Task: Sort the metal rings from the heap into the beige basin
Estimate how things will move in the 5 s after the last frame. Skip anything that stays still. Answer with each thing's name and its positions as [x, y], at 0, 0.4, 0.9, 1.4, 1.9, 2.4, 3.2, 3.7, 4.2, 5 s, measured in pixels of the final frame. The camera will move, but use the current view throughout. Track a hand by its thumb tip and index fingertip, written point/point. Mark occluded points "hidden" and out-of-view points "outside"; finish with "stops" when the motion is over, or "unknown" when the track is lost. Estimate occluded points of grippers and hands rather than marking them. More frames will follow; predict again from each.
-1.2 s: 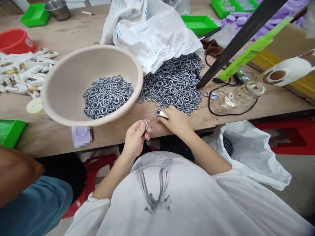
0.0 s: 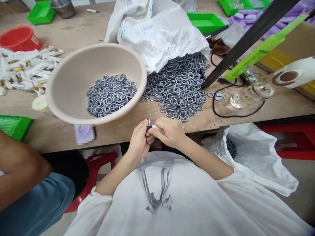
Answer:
small white-handled knife: [154, 127] [169, 106] [161, 111] [156, 120] [153, 126] [161, 106] [157, 116] [155, 122] [155, 124] [162, 106]
handful of metal rings: [149, 123] [154, 132] [143, 129] [149, 133] [148, 128] [144, 131] [149, 129] [149, 132] [148, 130] hidden
left hand: [151, 118]/[147, 129] [155, 125]/[151, 136] [145, 118]/[148, 121] [152, 118]/[150, 131] [147, 117]/[147, 133] [146, 120]/[146, 129] [148, 117]/[151, 126] [147, 116]/[151, 128] [151, 119]/[149, 130] [124, 94]/[121, 87]
right hand: [149, 129]/[157, 132] [162, 108]/[166, 115] [158, 112]/[159, 116] [148, 122]/[151, 122] [148, 128]/[158, 133] [160, 108]/[162, 106] [152, 118]/[153, 121] [149, 123]/[146, 120] [152, 123]/[154, 128] [158, 109]/[161, 107]

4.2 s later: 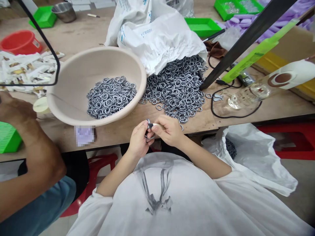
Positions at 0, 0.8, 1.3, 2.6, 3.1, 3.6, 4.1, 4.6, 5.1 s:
small white-handled knife: [155, 125] [161, 108] [158, 108] [164, 111] [157, 111] [156, 101] [159, 110] [154, 117] [154, 117]
handful of metal rings: hidden hidden hidden [152, 122] [157, 129] [144, 125] [145, 117] [148, 127] [147, 123]
left hand: [151, 120]/[149, 131] [124, 96]/[121, 89] [153, 126]/[155, 124] [151, 114]/[152, 128] [156, 120]/[154, 134] [144, 117]/[147, 119] [146, 114]/[147, 120] [152, 116]/[150, 126] [150, 116]/[147, 128]
right hand: [152, 124]/[154, 128] [158, 110]/[160, 108] [161, 108]/[161, 108] [157, 114]/[159, 121] [156, 111]/[162, 121] [155, 103]/[156, 104] [155, 114]/[156, 115] [147, 119]/[148, 120] [151, 118]/[153, 121]

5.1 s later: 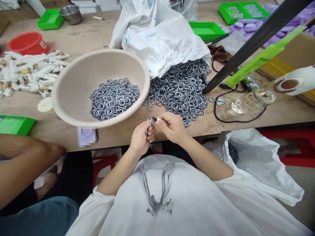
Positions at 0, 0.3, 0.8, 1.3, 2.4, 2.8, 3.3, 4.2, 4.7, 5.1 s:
small white-handled knife: [157, 120] [155, 125] [158, 121] [152, 112] [152, 130] [152, 128] [148, 106] [159, 116] [154, 121] [151, 128]
handful of metal rings: [149, 126] [149, 128] [149, 134] hidden hidden hidden hidden hidden hidden hidden
left hand: [152, 119]/[149, 130] [155, 123]/[150, 134] [155, 124]/[151, 135] [121, 99]/[124, 96] [150, 123]/[146, 135] [151, 125]/[147, 135] [113, 103]/[114, 87] [150, 121]/[155, 130] [148, 120]/[151, 130] [146, 120]/[147, 131]
right hand: [154, 121]/[155, 124] [152, 125]/[158, 130] [149, 125]/[152, 126] [153, 113]/[152, 110] [149, 134]/[156, 136] [148, 130]/[158, 135] [149, 109]/[148, 105] [150, 117]/[153, 122] [146, 124]/[145, 122] [148, 131]/[154, 134]

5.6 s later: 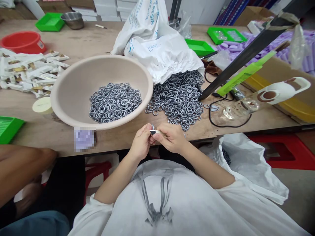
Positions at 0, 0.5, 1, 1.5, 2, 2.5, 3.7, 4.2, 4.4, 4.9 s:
small white-handled knife: [156, 132] [155, 114] [158, 114] [156, 129] [155, 128] [154, 134] [160, 120] [159, 125] [158, 127] [159, 121]
handful of metal rings: [153, 128] [154, 134] [144, 132] [147, 131] [149, 129] [149, 130] hidden [152, 136] [151, 130] [153, 134]
left hand: [152, 124]/[151, 135] [153, 131]/[155, 134] [147, 126]/[147, 127] [150, 126]/[150, 131] [150, 125]/[151, 135] [150, 124]/[148, 135] unknown
right hand: [153, 135]/[159, 139] [157, 115]/[157, 114] [158, 115]/[157, 116] [148, 132]/[148, 126] [148, 134]/[146, 128] [151, 136]/[152, 133] [156, 122]/[157, 126] [153, 126]/[152, 125] [156, 127]/[156, 129] [158, 123]/[162, 129]

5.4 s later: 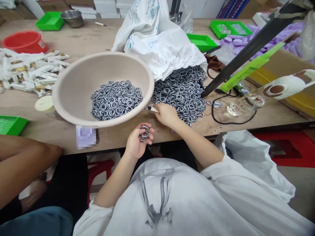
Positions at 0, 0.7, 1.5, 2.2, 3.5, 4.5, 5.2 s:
small white-handled knife: [154, 109] [161, 124] [158, 119] [154, 112] [155, 131] [167, 109] [168, 120]
handful of metal rings: [144, 134] [154, 133] [155, 134] hidden hidden hidden hidden
left hand: [146, 130]/[149, 126] [156, 123]/[157, 131] [158, 126]/[155, 140] [144, 124]/[146, 120] [154, 120]/[151, 131] [151, 120]/[154, 123] [154, 120]/[156, 128]
right hand: [154, 111]/[153, 111] [153, 125]/[153, 122] [159, 120]/[164, 130] [156, 114]/[155, 115] [151, 133]/[156, 138] [160, 109]/[159, 114] [161, 118]/[158, 119]

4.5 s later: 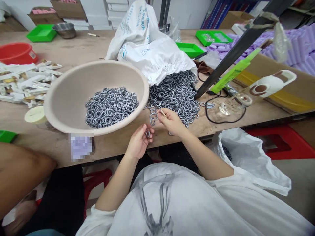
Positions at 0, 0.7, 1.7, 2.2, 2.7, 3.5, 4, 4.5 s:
small white-handled knife: [163, 113] [165, 123] [157, 126] [163, 124] [163, 122] [159, 133] hidden hidden
handful of metal rings: [148, 134] [153, 126] [152, 129] [158, 137] [151, 126] [153, 133] [159, 142] hidden
left hand: [149, 124]/[152, 127] [152, 124]/[154, 132] [157, 128]/[154, 140] [158, 134]/[160, 143] [151, 127]/[153, 127] [155, 124]/[154, 134] [157, 133]/[157, 145] [117, 103]/[118, 97]
right hand: [156, 113]/[156, 117] [158, 122]/[155, 123] [155, 124]/[163, 132] [155, 130]/[156, 132] [153, 124]/[157, 126] [157, 134]/[162, 140] [173, 114]/[171, 124] [174, 111]/[170, 122]

